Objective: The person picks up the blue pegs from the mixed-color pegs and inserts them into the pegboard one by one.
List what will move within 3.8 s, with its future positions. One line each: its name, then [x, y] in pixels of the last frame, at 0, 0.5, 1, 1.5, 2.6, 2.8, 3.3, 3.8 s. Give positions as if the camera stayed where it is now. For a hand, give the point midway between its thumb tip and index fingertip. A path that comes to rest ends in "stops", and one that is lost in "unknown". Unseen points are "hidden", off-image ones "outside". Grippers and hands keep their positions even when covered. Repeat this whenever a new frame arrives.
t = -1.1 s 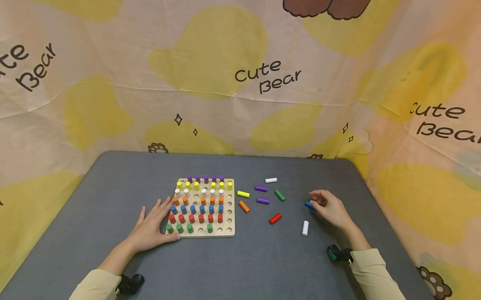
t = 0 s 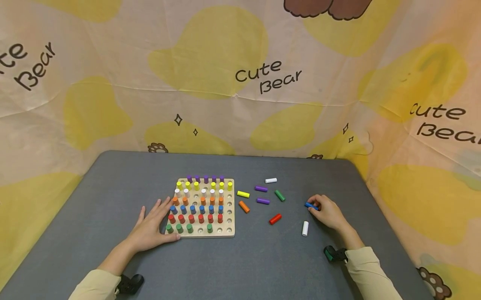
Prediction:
blue peg: [310, 205] [309, 203] [297, 198] [277, 194] [242, 199] [236, 201] [230, 206] [230, 208]
right hand: [307, 207] [304, 204] [292, 200] [272, 196] [236, 201] [231, 203] [225, 208] [225, 210]

